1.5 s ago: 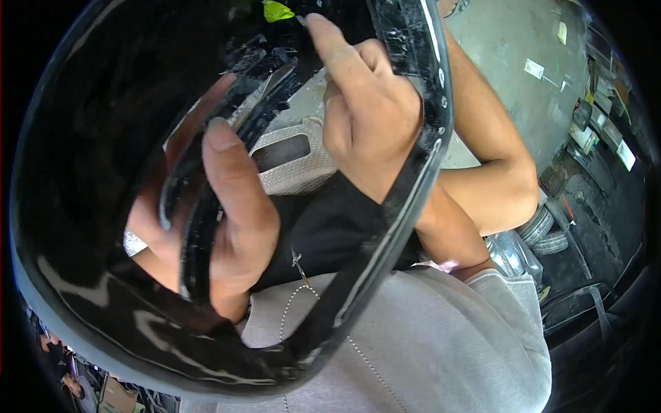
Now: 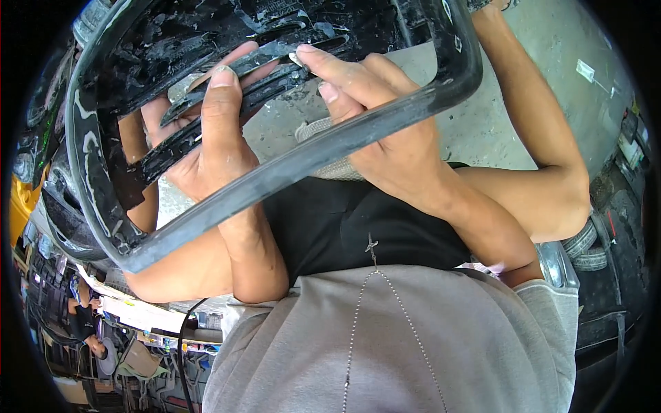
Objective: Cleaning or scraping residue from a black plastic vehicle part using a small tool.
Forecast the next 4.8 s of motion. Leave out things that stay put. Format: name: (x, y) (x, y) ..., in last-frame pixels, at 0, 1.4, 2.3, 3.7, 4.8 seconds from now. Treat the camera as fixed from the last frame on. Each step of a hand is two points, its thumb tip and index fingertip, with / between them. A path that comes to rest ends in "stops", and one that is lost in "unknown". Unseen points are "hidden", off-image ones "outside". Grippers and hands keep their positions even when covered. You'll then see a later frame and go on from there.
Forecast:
black plastic side mirror housing: (253, 88) (256, 77) (262, 87) (277, 33) (265, 66)
small green-handled scraper knife: (299, 61) (316, 57) (311, 61) hidden (299, 53)
left hand: (223, 68)/(197, 49) (235, 68)/(222, 65) (243, 72)/(226, 68) (280, 57)/(271, 53) (261, 61)/(222, 61)
right hand: (330, 89)/(305, 52) (333, 70)/(314, 56) (335, 69)/(324, 60) (351, 68)/(328, 45) (340, 79)/(297, 51)

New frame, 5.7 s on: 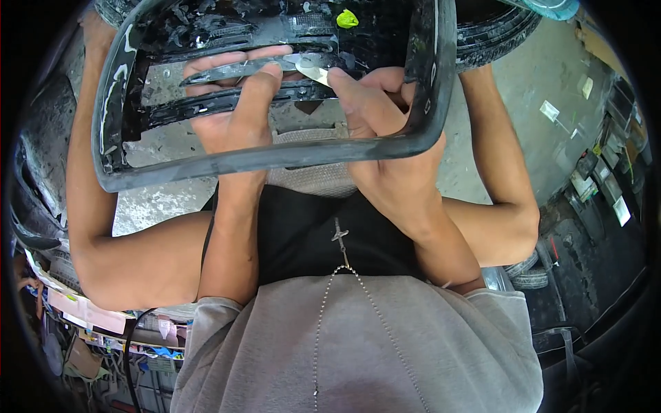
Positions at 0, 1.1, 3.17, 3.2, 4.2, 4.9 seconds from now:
black plastic side mirror housing: (277, 72) (273, 78) (332, 185) (340, 188) (290, 199) (245, 182)
left hand: (272, 66)/(234, 52) (272, 72)/(230, 58) (376, 300)/(283, 112) (394, 305)/(289, 109) (323, 220)/(282, 116) (263, 197)/(248, 114)
right hand: (351, 99)/(328, 75) (335, 105)/(337, 55) (332, 193)/(355, 126) (329, 187)/(352, 119) (321, 237)/(360, 169) (317, 229)/(338, 173)

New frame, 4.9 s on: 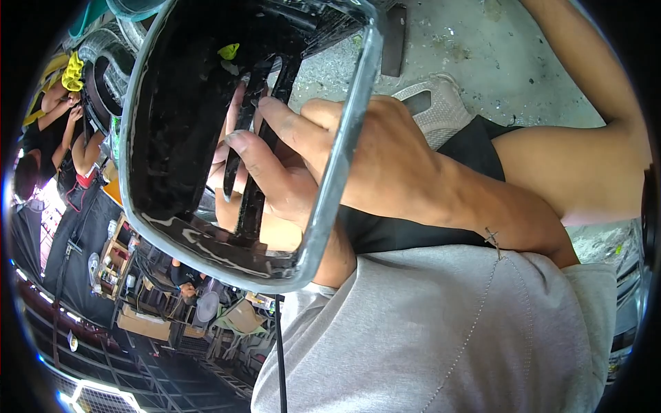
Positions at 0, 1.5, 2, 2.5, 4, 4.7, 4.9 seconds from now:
black plastic side mirror housing: (243, 134) (234, 131) (228, 127) (246, 139) (239, 138) stops
small green-handled scraper knife: hidden (294, 90) (253, 99) (254, 82) (246, 86) (244, 83) (250, 85)
left hand: (230, 137)/(250, 102) (202, 166)/(233, 103) (226, 132)/(233, 104) (244, 121)/(229, 122) (237, 122)/(210, 129) (239, 105)/(224, 111) (247, 103)/(228, 120)
right hand: (293, 153)/(279, 111) (299, 95)/(298, 85) (272, 90)/(267, 78) (267, 54)/(277, 45) (264, 66)/(251, 61) (258, 65)/(251, 63) (263, 67)/(254, 65)

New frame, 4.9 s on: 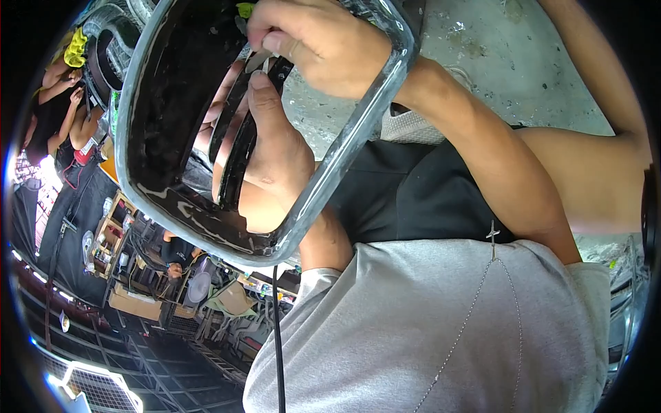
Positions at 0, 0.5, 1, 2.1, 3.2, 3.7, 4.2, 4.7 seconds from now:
black plastic side mirror housing: (243, 114) (244, 113) (240, 113) (209, 90) (205, 75) (214, 65) (209, 61) (207, 53)
small green-handled scraper knife: (260, 57) (260, 54) (261, 45) (268, 50) hidden (401, 39) (369, 46) (352, 54)
left hand: (256, 75)/(232, 93) (262, 68)/(226, 84) (258, 60)/(227, 74) (239, 68)/(231, 66) (235, 71)/(231, 67) (222, 61)/(205, 61) (239, 39)/(193, 45) (238, 33)/(189, 42)
right hand: (276, 39)/(266, 36) (276, 38)/(267, 36) (274, 22)/(268, 23) (281, 41)/(281, 32) (286, 38)/(279, 32) (415, 31)/outside (385, 40)/(341, 8) (365, 45)/(328, 12)

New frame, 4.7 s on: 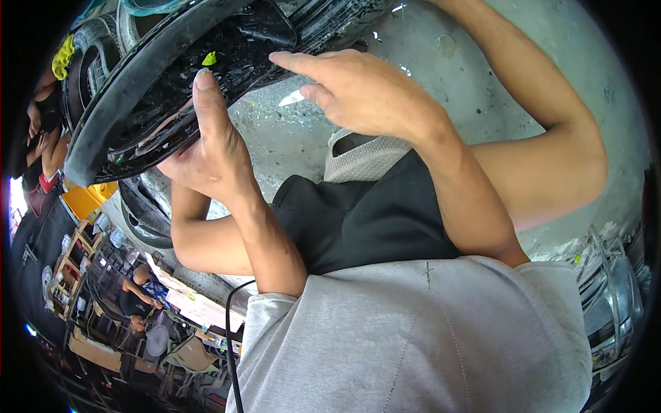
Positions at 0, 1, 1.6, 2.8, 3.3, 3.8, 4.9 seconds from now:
black plastic side mirror housing: (181, 88) (182, 86) (222, 140) (271, 150) (210, 146) (216, 121) (220, 106)
small green-handled scraper knife: (296, 97) (304, 58) (277, 63) hidden hidden hidden hidden
left hand: (208, 72)/(167, 75) (196, 85)/(164, 88) (238, 118)/(211, 123) (299, 124)/(263, 101) (182, 130)/(189, 120) (180, 128)/(185, 118) (158, 95)/(184, 107)
right hand: (308, 89)/(279, 60) (317, 55)/(308, 47) (278, 69)/(286, 9) (357, 65)/outside (306, 80)/(282, 38) (304, 91)/(287, 62) (278, 136)/(329, 117)

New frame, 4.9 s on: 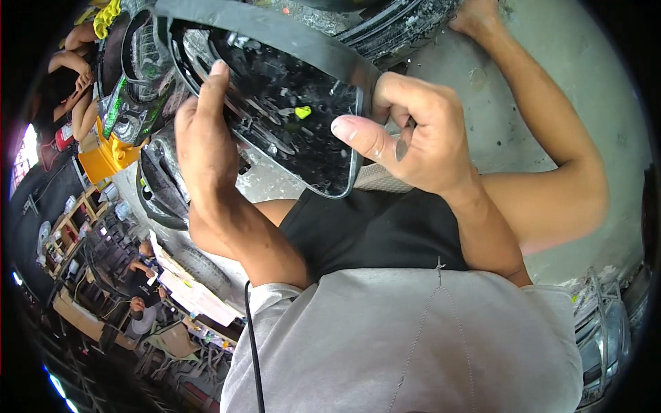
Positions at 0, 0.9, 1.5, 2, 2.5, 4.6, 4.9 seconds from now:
black plastic side mirror housing: (284, 93) (315, 78) (323, 65) (297, 91) (336, 86) (316, 68) (323, 67)
small green-handled scraper knife: hidden hidden hidden hidden (369, 78) (388, 32) (382, 34)
left hand: (221, 69)/(241, 87) (238, 76)/(294, 82) (232, 62)/(264, 41) (229, 50)/(262, 28) (271, 37)/(286, 17) (265, 101)/(263, 72) (268, 102)/(267, 73)
right hand: (338, 130)/(382, 124) (372, 50)/(380, 39) (395, 28)/(380, 36) (358, 111)/(350, 88) (351, 68)/(333, 45) (367, 37)/(387, 28) (363, 37)/(383, 28)

